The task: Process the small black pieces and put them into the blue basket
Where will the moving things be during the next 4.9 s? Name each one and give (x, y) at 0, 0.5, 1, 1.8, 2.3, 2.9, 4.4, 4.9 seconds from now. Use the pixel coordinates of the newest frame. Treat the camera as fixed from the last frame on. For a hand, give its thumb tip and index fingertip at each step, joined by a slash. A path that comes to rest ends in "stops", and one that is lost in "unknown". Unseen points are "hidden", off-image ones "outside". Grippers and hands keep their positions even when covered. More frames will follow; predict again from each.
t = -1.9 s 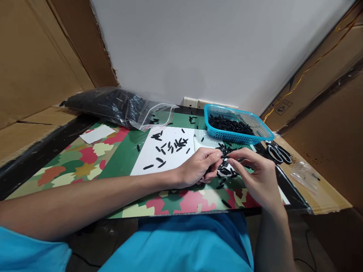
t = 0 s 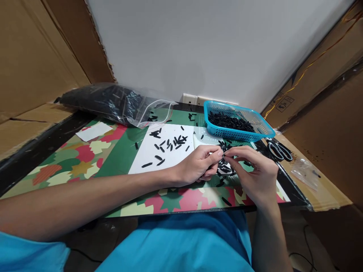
left hand: (229, 151)/(217, 163) (228, 151)/(216, 163) (230, 152)/(218, 165) (228, 151)/(218, 162) (229, 152)/(216, 164) (220, 138)/(223, 153) (225, 150)/(219, 159) (223, 148)/(219, 159)
right hand: (228, 157)/(225, 157) (230, 156)/(224, 159) (227, 156)/(225, 160) (231, 155)/(230, 153) (236, 153)/(237, 147) (213, 163)/(209, 163) (228, 155)/(226, 157) (228, 156)/(226, 158)

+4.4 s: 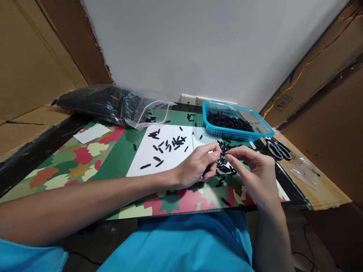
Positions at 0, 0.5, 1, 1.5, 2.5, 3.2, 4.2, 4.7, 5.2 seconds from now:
left hand: (223, 150)/(218, 160) (222, 149)/(218, 159) (223, 150)/(216, 160) (222, 147)/(217, 158) (228, 155)/(219, 162) (224, 148)/(213, 157) (231, 158)/(217, 164) (229, 157)/(217, 162) (227, 149)/(213, 159)
right hand: (227, 156)/(225, 157) (227, 157)/(225, 158) (227, 157)/(225, 158) (225, 160)/(223, 158) (226, 161)/(221, 160) (225, 159)/(221, 160) (222, 161)/(217, 162) (223, 158)/(218, 167) (223, 157)/(221, 159)

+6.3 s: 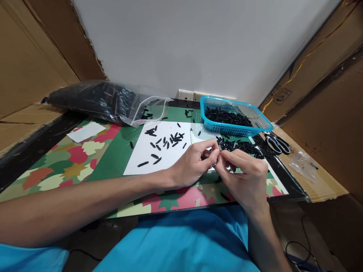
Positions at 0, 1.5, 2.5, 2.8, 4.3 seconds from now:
small black piece: hidden (217, 153) (235, 151) hidden hidden
left hand: (224, 153)/(215, 161) (219, 141)/(210, 153) (222, 145)/(206, 156) (221, 148)/(206, 158) (219, 144)/(205, 156)
right hand: (222, 155)/(220, 169) (220, 154)/(219, 153) (242, 153)/(237, 165) (285, 133)/(275, 153) (250, 112)/(249, 104)

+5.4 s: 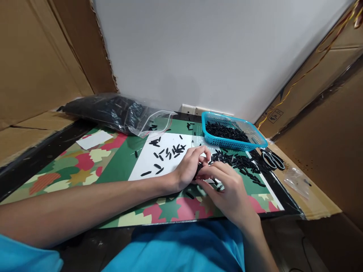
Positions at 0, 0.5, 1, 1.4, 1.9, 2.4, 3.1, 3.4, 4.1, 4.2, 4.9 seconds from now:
small black piece: (189, 194) (188, 195) (210, 176) (222, 164) (223, 163) (223, 162) stops
left hand: (209, 147)/(208, 160) (207, 147)/(205, 156) (212, 146)/(209, 161) (222, 158)/(215, 171) (224, 157)/(215, 171) (224, 157)/(216, 169) (227, 163)/(219, 168) (227, 163)/(220, 168) (227, 160)/(217, 169) (227, 160)/(218, 168) (222, 157)/(220, 166)
right hand: (198, 179)/(196, 178) (192, 198)/(191, 201) (212, 180)/(212, 183) (226, 168)/(226, 162) (227, 166)/(225, 161) (226, 166)/(224, 165) (226, 164)/(225, 162) stops

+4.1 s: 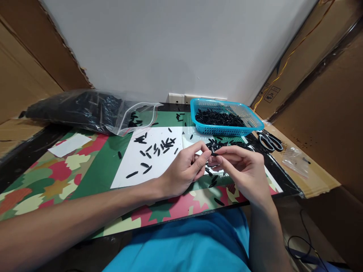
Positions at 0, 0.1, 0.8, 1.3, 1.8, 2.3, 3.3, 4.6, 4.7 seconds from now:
small black piece: (214, 153) (214, 154) (213, 153) (257, 135) hidden hidden hidden hidden hidden
left hand: (216, 153)/(208, 163) (216, 153)/(208, 162) (211, 150)/(210, 159) (207, 147)/(208, 161) (200, 143)/(203, 158) (201, 141)/(209, 151) (212, 152)/(205, 166) (212, 151)/(208, 159) (213, 152)/(209, 159)
right hand: (216, 157)/(214, 155) (216, 157)/(215, 155) (216, 158)/(216, 155) (256, 141)/(257, 137) (231, 133)/(231, 134) (198, 170)/(196, 174) (214, 155)/(215, 159) (215, 158)/(217, 156) (215, 158)/(217, 156)

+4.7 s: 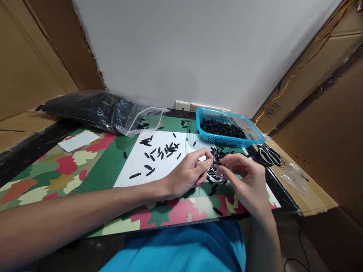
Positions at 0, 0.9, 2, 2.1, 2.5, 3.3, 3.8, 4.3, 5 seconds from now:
small black piece: (217, 163) (299, 154) hidden hidden hidden hidden hidden hidden hidden
small black piece: hidden hidden hidden hidden (209, 164) (219, 162) stops
left hand: (217, 160)/(212, 166) (210, 156)/(207, 169) (209, 149)/(211, 154) (210, 149)/(211, 154) (214, 153)/(211, 166) (220, 163)/(212, 174) (221, 164)/(211, 175) (221, 164)/(210, 175) (221, 163)/(214, 169)
right hand: (218, 166)/(220, 164) (300, 151)/(294, 153) (199, 182)/(200, 180) (199, 181)/(200, 179) (214, 166)/(206, 168) (223, 160)/(219, 164) (220, 161)/(218, 166) (221, 163)/(217, 169) (222, 163)/(218, 164)

